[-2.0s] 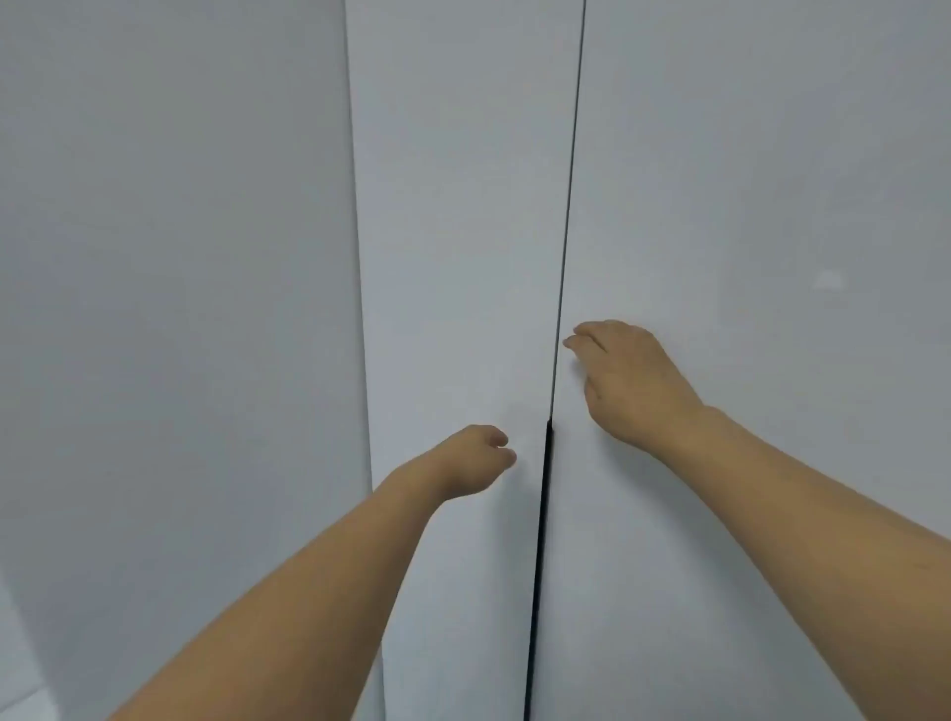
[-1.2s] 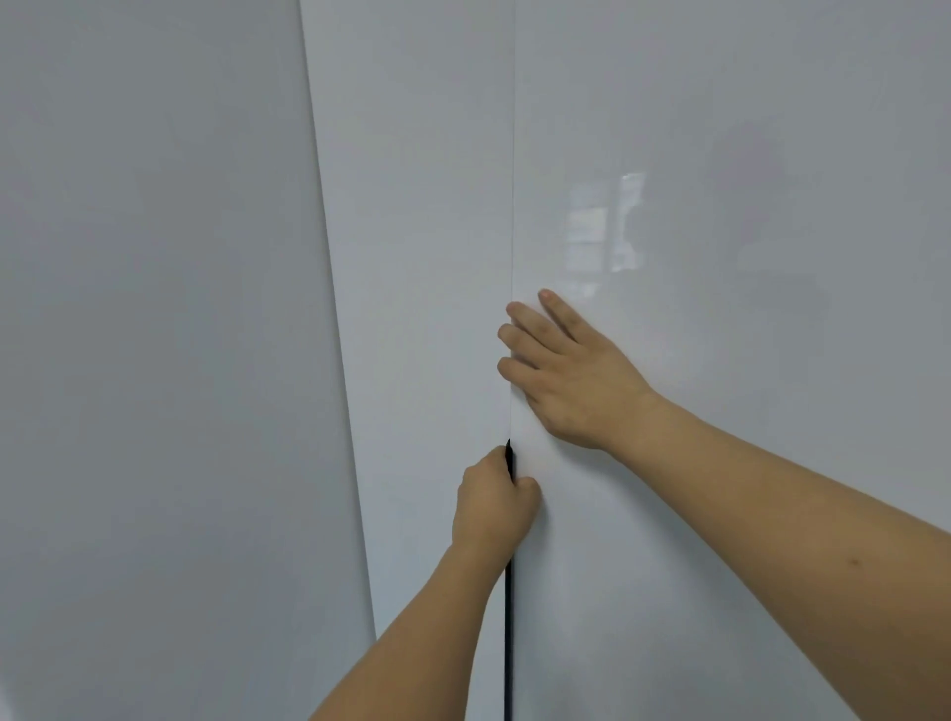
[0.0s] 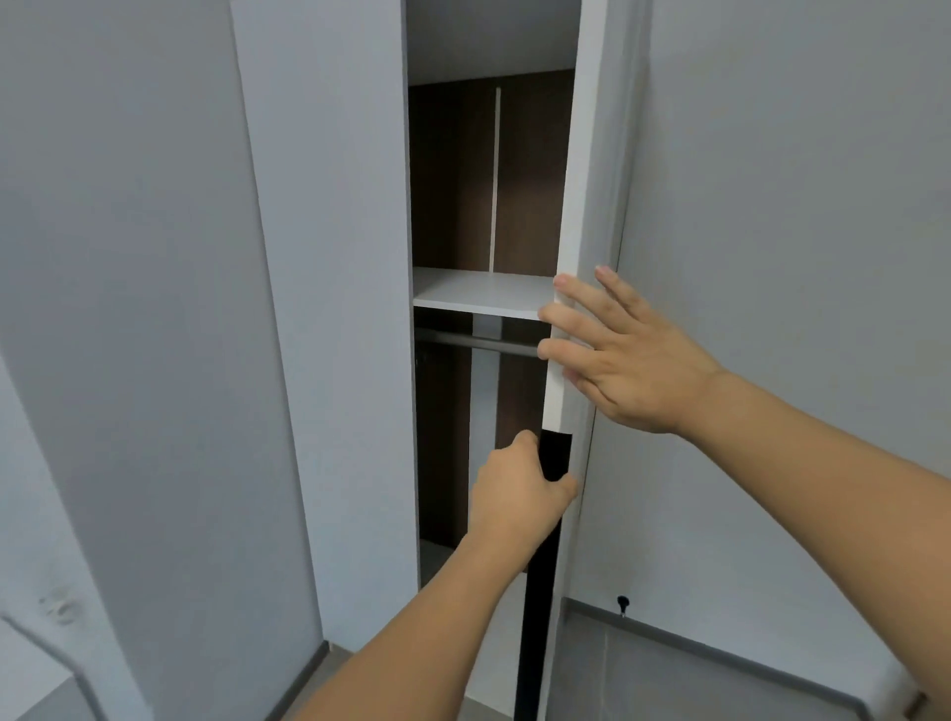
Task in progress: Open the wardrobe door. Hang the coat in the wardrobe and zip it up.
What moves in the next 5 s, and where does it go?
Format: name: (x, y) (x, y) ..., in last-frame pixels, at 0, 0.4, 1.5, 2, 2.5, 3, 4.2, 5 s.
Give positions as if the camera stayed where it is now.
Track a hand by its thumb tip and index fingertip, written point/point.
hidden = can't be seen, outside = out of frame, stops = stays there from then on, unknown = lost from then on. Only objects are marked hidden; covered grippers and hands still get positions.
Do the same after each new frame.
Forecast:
white wardrobe door with black handle: (582, 364) (592, 388) hidden hidden hidden hidden hidden hidden
plain white wardrobe door: (345, 327) (345, 327) (351, 282) (337, 292) (278, 311) (225, 296) (222, 500) (222, 500)
left hand: (568, 468)/(544, 461) (534, 468)/(525, 470) (392, 372)/(417, 348) (364, 341)/(351, 339) (230, 357)/(221, 362) (117, 360)/(119, 368) outside unknown
right hand: (566, 367)/(554, 347) (530, 333)/(503, 309) (402, 243)/(403, 249) (349, 246)/(358, 260) (213, 258)/(211, 263) (129, 273)/(143, 248) outside unknown

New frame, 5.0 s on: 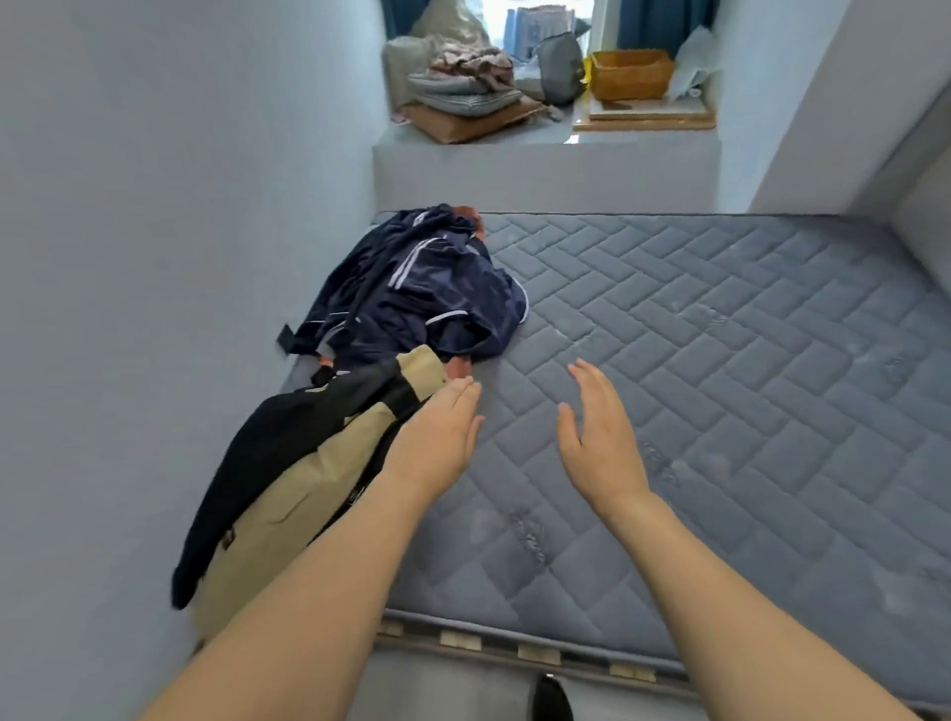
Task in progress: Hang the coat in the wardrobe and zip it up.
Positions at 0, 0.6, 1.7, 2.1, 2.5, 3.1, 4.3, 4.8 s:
tan and black coat: (297, 483) (293, 433) (303, 405) (271, 379) (323, 343) hidden hidden hidden
left hand: (478, 418)/(471, 399) (318, 385)/(320, 365) (331, 347)/(318, 343) (288, 317)/(293, 314) (399, 239)/(408, 248) unknown
right hand: (565, 406)/(571, 367) (380, 410)/(400, 401) (396, 393)/(397, 385) (389, 359)/(401, 357) (530, 346)/(539, 325) unknown

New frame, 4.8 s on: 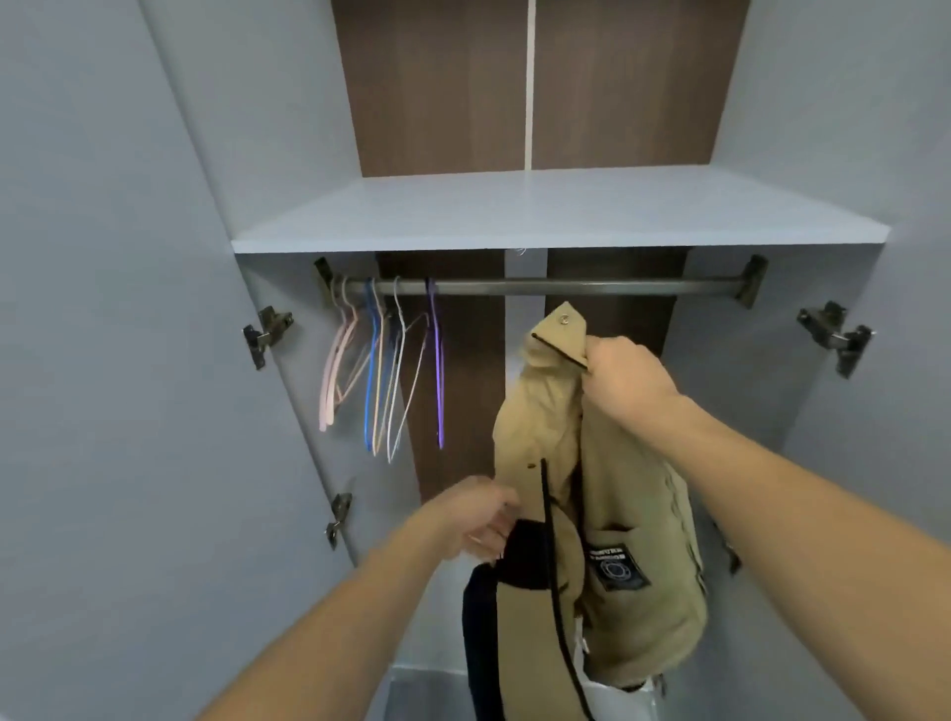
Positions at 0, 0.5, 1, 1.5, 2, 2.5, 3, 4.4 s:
tan and black coat: (572, 528) (544, 425) (564, 428) (610, 484) (624, 498) (612, 492) (581, 526) (516, 546)
purple clothes hanger: (438, 364) (439, 361) (447, 355) (484, 376) (534, 434) (558, 422) (552, 424) (530, 414)
left hand: (516, 499)/(520, 509) (444, 369)/(435, 369) (455, 357)/(450, 362) (462, 371)/(463, 395) (497, 420)/(500, 464) (532, 431)/(541, 460) (512, 427)/(533, 439) (410, 370)/(395, 373)
right hand: (592, 365)/(584, 363) (591, 331)/(587, 341) (590, 321)/(585, 323) (608, 338)/(601, 335) (620, 346)/(624, 352) (610, 336)/(603, 319) (607, 363)/(601, 371) (619, 409)/(590, 409)

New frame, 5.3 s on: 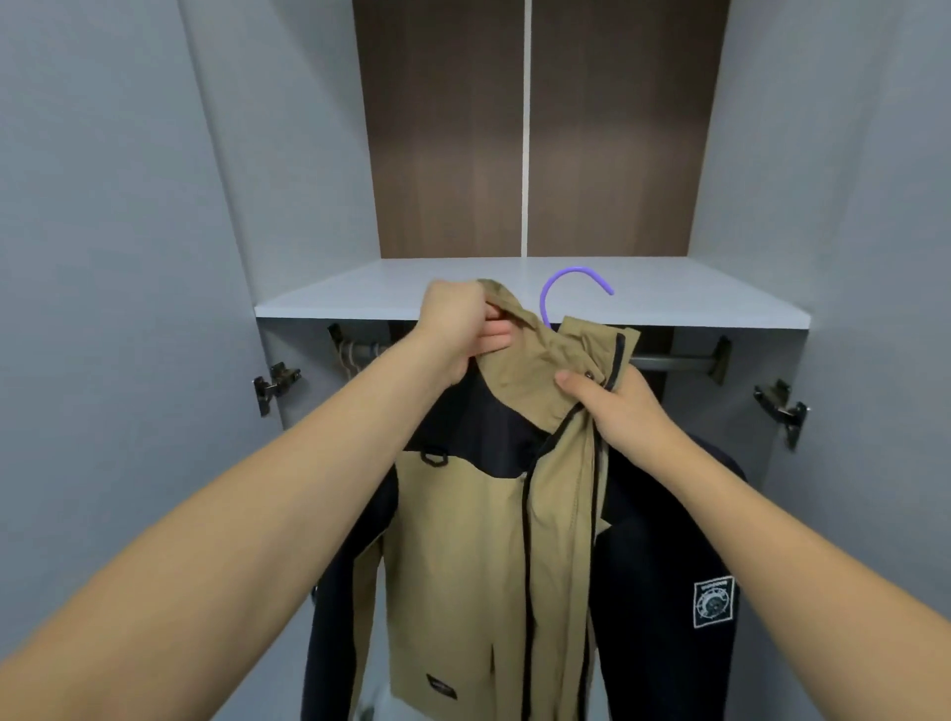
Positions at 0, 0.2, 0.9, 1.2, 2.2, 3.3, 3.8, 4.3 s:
tan and black coat: (520, 520) (538, 544) (472, 543) (448, 503) (450, 516) (417, 516) (415, 513) (417, 534)
purple clothes hanger: (553, 305) (537, 308) (491, 389) (453, 375) (451, 289) (451, 289) hidden hidden
left hand: (473, 308)/(487, 301) (521, 471)/(512, 447) (419, 447)/(408, 467) (404, 421)/(400, 439) (446, 471)/(437, 436) (442, 622)/(437, 596) (424, 649)/(434, 621) (452, 666)/(452, 650)
right hand: (557, 371)/(551, 357) (550, 369)/(541, 365) (494, 413)/(505, 407) (468, 387)/(473, 393) (480, 441)/(489, 429) (485, 566)/(492, 565) (475, 604)/(486, 609) (478, 627)/(480, 631)

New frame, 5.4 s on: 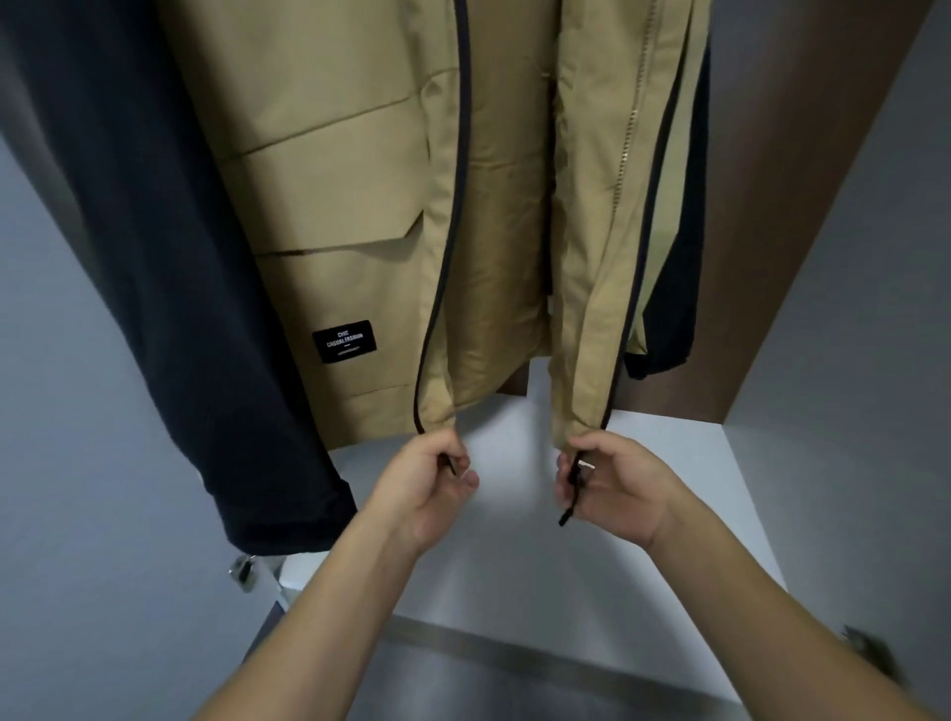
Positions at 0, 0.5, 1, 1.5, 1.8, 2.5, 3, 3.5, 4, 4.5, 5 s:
tan and black coat: (401, 193) (410, 200) (405, 212) (396, 202) (408, 204) (412, 209) (412, 216) (413, 216) (414, 223) (401, 221) (414, 204)
left hand: (466, 460)/(454, 444) (484, 426)/(481, 429) (515, 403)/(486, 413) (504, 376)/(503, 354) (511, 380)/(516, 391) (512, 393)/(515, 394) (509, 393)/(459, 439) (496, 382)/(453, 414) (509, 400)/(474, 434) (530, 437)/(486, 439) (497, 366)/(488, 384)
right hand: (563, 448)/(563, 448) (541, 454)/(540, 450) (556, 446)/(554, 436) (530, 418)/(529, 415) (532, 410)/(530, 408) (538, 402)/(536, 401) (529, 397)/(549, 409) (524, 391)/(525, 402) (529, 404)/(539, 415) (521, 401)/(541, 417) (520, 413)/(524, 415)

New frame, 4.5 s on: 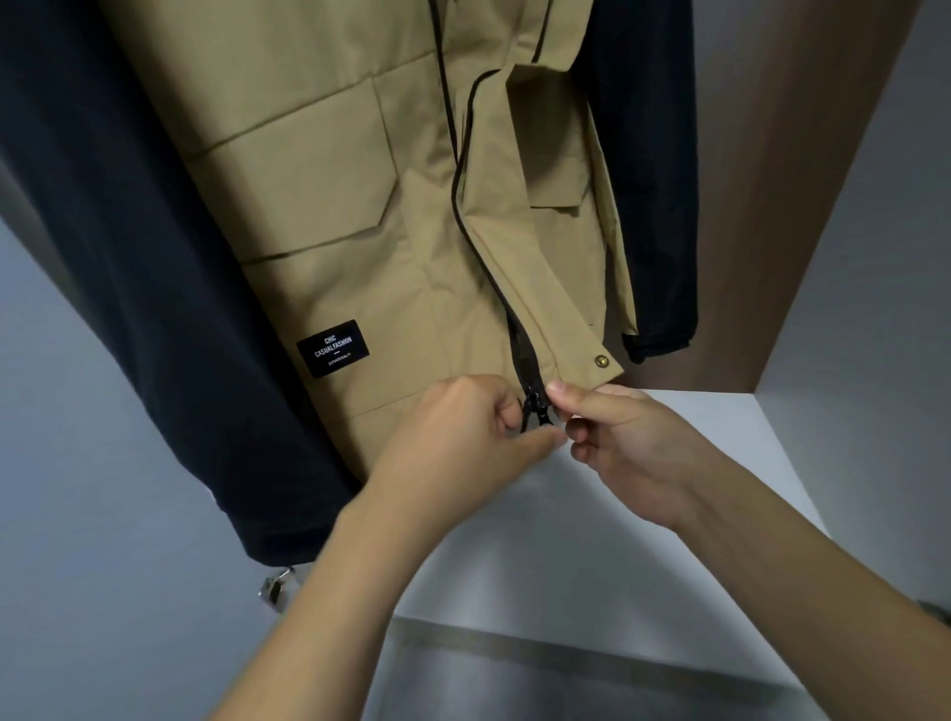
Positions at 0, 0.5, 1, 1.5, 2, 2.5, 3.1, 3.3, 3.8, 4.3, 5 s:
tan and black coat: (394, 208) (406, 188) (411, 155) (419, 143) (407, 144) (412, 114) (395, 8) (409, 12) outside outside outside
left hand: (558, 430)/(510, 437) (514, 357)/(506, 377) (536, 321)/(523, 338) (554, 304)/(539, 322) (499, 236)/(487, 256) (548, 245)/(530, 263) (517, 108)/(508, 119) outside outside outside outside
right hand: (545, 392)/(567, 407) (544, 405)/(549, 406) (536, 382)/(539, 398) (567, 362)/(570, 395) (577, 372)/(581, 391) (554, 322)/(568, 340) (548, 260)/(545, 275) (539, 246)/(549, 271) (496, 85)/(514, 104) outside outside

